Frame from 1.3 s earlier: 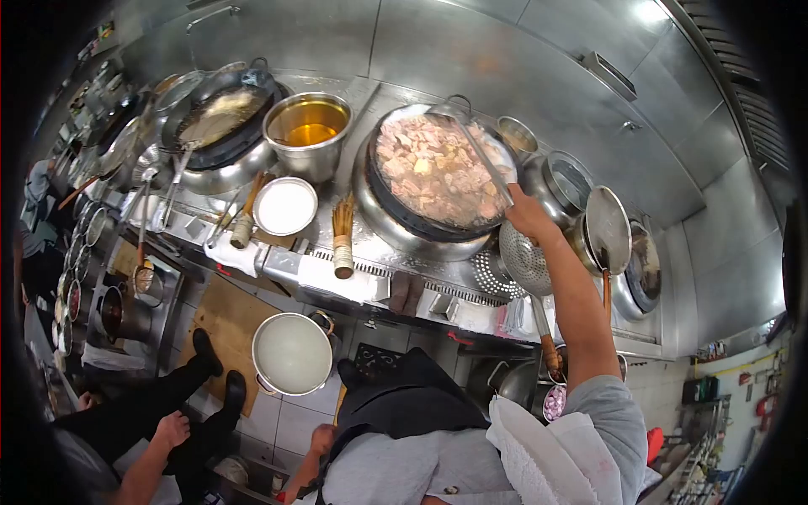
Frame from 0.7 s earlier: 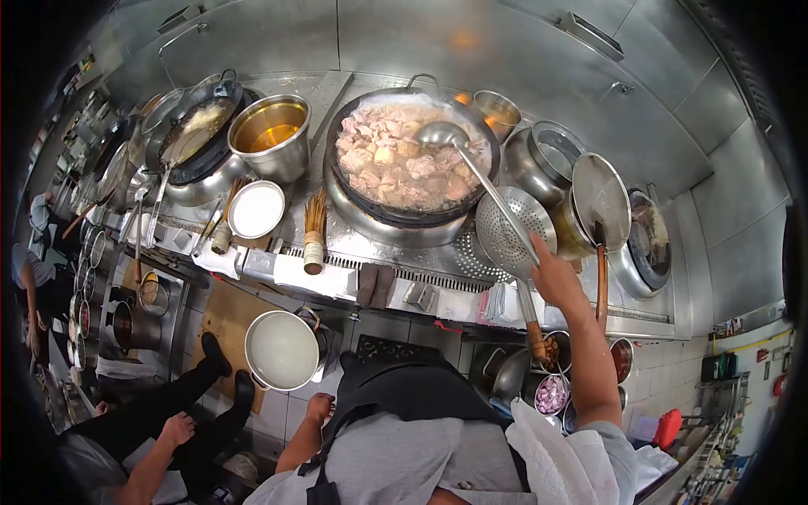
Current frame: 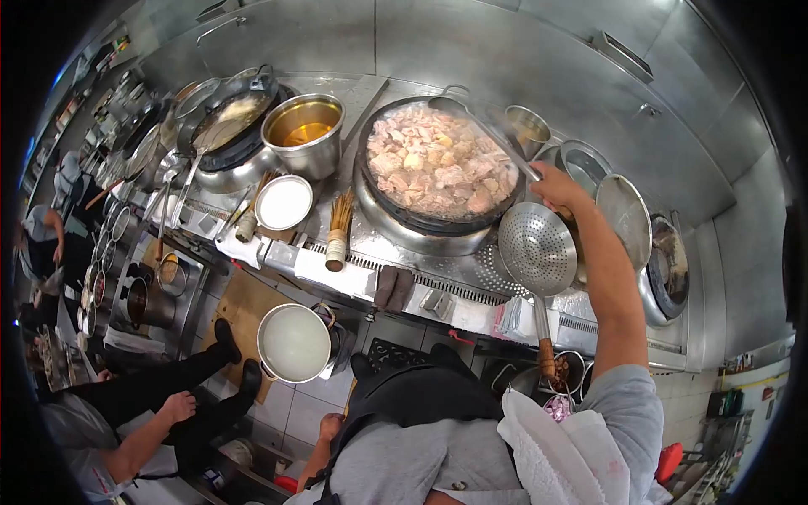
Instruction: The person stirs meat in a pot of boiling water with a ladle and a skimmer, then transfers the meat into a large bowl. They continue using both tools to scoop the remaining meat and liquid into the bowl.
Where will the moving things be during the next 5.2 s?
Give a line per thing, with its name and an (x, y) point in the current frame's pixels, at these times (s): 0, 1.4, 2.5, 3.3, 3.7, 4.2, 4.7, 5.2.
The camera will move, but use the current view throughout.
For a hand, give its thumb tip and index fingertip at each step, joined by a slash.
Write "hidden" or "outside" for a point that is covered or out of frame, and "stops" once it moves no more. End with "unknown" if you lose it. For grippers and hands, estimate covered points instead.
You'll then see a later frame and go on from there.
long steel ladle: (500, 141) (668, 263) (579, 206) (520, 200) (508, 200) (563, 220) (558, 214) (577, 221)
perforated steel skimmer with wooden handle: (539, 271) (556, 273) (392, 101) (388, 126) (366, 125) (395, 124) (435, 106) (449, 110)
left hand: (345, 410)/(346, 414) (534, 351)/(525, 340) (340, 149)/(339, 132) (378, 193)/(375, 184) (369, 199)/(362, 190) (399, 203)/(389, 197) (433, 200)/(422, 178) (452, 205)/(438, 182)
right hand: (533, 189)/(526, 168) (629, 379)/(648, 356) (656, 278)/(641, 239) (573, 261)/(563, 227) (545, 278)/(546, 247) (592, 311)/(598, 275) (588, 305)/(594, 267) (617, 314)/(621, 274)

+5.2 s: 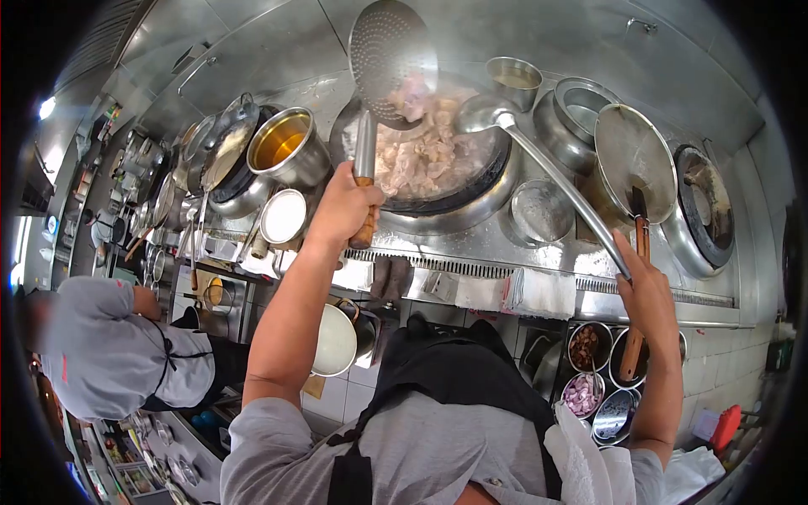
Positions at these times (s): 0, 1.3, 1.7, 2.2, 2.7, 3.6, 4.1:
long steel ladle: (553, 172) (568, 191) (587, 180) (546, 108) (504, 120) (527, 121) (515, 164)
perforated steel skimmer with wooden handle: (383, 91) (418, 96) (379, 93) (351, 98) (340, 111) (357, 93) (383, 90)
left hand: (383, 194)/(372, 173) (407, 213)/(393, 179) (376, 204)/(361, 174) (335, 171)/(320, 148) (333, 186)/(331, 171) (337, 189)/(325, 162) (368, 165)/(363, 149)
right hand: (625, 281)/(621, 231) (654, 307)/(649, 254) (666, 303)/(662, 248) (637, 147)/(601, 114) (583, 161)/(555, 131) (591, 234)/(594, 185) (577, 279)/(581, 230)

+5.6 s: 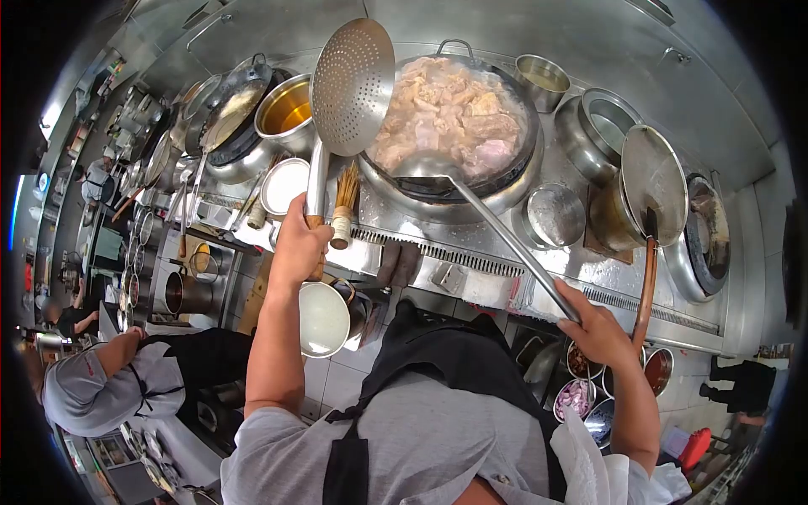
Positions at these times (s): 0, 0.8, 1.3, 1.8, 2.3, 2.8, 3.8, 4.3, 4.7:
long steel ladle: (495, 225) (532, 156) (551, 175) (549, 173) (465, 197) (483, 151) (567, 210) (574, 194) (503, 218)
perforated steel skimmer with wooden handle: (341, 114) (357, 98) (383, 71) (433, 64) (358, 59) (335, 74) (448, 106) (399, 95) (346, 106)
left hand: (328, 230)/(315, 199) (344, 215)/(332, 182) (354, 178)/(343, 142) (390, 134)/(388, 114) (316, 163)/(309, 123) (305, 191)/(298, 157) (386, 214)/(383, 169) (359, 227)/(351, 179) (322, 222)/(308, 183)
right hand: (564, 327)/(562, 279) (575, 254)/(577, 208) (586, 277)/(591, 233) (582, 283)/(590, 239) (537, 308)/(536, 258) (523, 250)/(530, 205) (624, 328)/(623, 279) (618, 319)/(625, 271) (573, 323)/(570, 273)

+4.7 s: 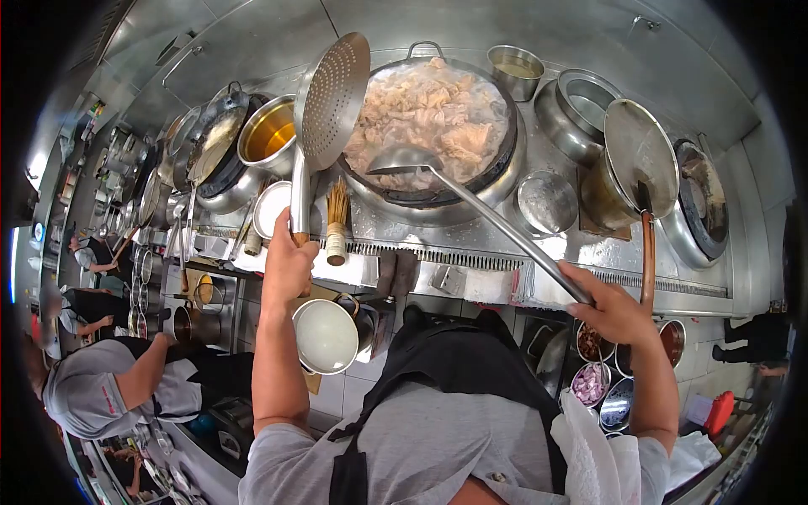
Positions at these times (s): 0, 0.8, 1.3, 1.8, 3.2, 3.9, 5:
long steel ladle: (490, 215) (495, 141) (535, 151) (609, 208) (500, 117) (582, 233) (551, 287)
perforated steel skimmer with wooden handle: (323, 124) (347, 102) (378, 66) (537, 182) (549, 221) stops
left hand: (313, 243)/(295, 206) (327, 209)/(310, 176) (366, 204)/(353, 156) (513, 276)/(510, 251) (526, 317)/(518, 332) (548, 330)/(547, 339) (365, 446)/(362, 440)
right hand: (574, 311)/(565, 261) (545, 220)/(540, 179) (551, 269)/(570, 226) (586, 337)/(610, 305) (529, 181)/(532, 144) (571, 355)/(593, 318) (522, 389)/(517, 393)

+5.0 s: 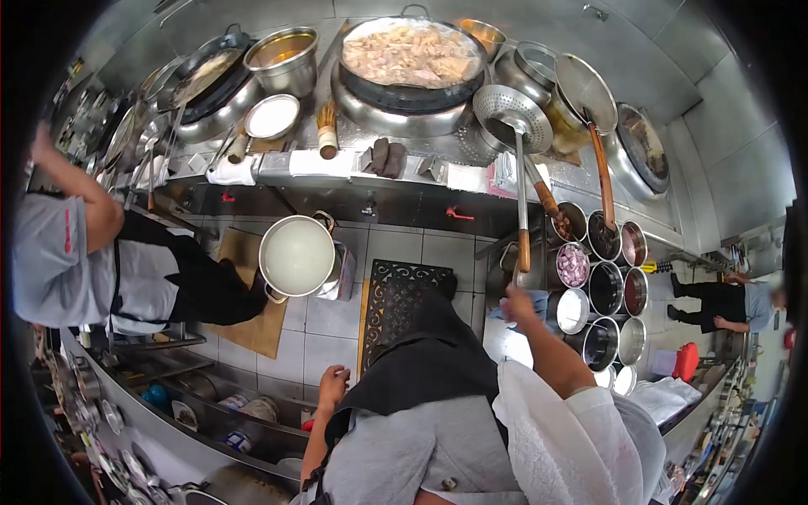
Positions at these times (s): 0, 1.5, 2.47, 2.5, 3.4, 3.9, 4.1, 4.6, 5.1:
long steel ladle: (521, 183) (540, 72) (539, 123) (540, 127) (567, 212) (590, 223) (595, 227) (581, 221) (570, 208)
left hand: (349, 369)/(343, 365) (372, 321)/(371, 323) (333, 320)/(335, 319) (329, 321)/(333, 322) (513, 202)/(518, 172) (529, 233)/(529, 216) (533, 219)/(526, 202) (525, 207)/(529, 186) (512, 204)/(507, 167)
right hand: (507, 285)/(502, 293) (543, 63)/(544, 67) (542, 121)/(535, 116) (541, 127)/(535, 122) (591, 266)/(579, 248) (607, 281)/(595, 263) (610, 286)/(599, 268) (599, 290)/(589, 271) (585, 289)/(577, 266)

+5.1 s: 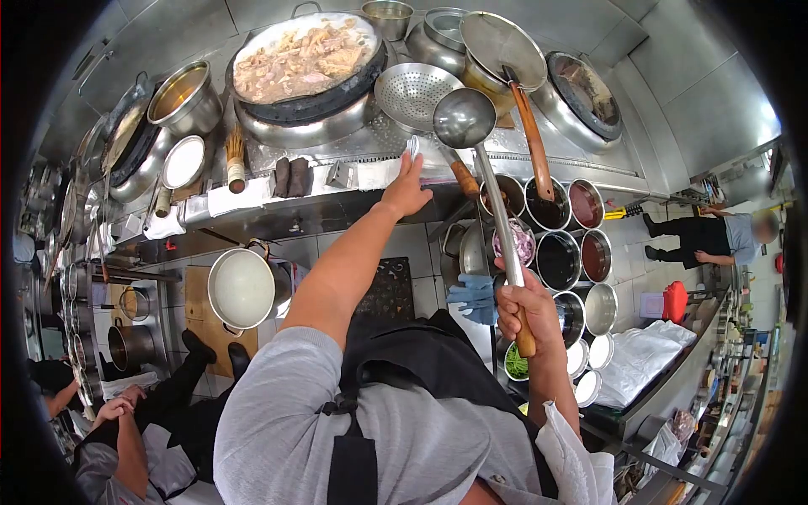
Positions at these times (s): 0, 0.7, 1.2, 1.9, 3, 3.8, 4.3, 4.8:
long steel ladle: (491, 187) (453, 159) (438, 155) (443, 162) (385, 27) (339, 46) (387, 70) (367, 62)
left hand: (429, 194)/(418, 154) (321, 304)/(315, 305) (337, 414)/(333, 410) (298, 397)/(295, 392) (295, 383)/(300, 379) (298, 319)/(298, 316) (293, 322)/(295, 317) (291, 320)/(295, 321)
right hand: (508, 289)/(499, 261) (462, 259)/(462, 231) (436, 214)/(453, 188) (445, 357)/(446, 357) (398, 56)/(402, 41) (384, 62)/(369, 40) (426, 103)/(410, 65) (397, 111)/(395, 81)

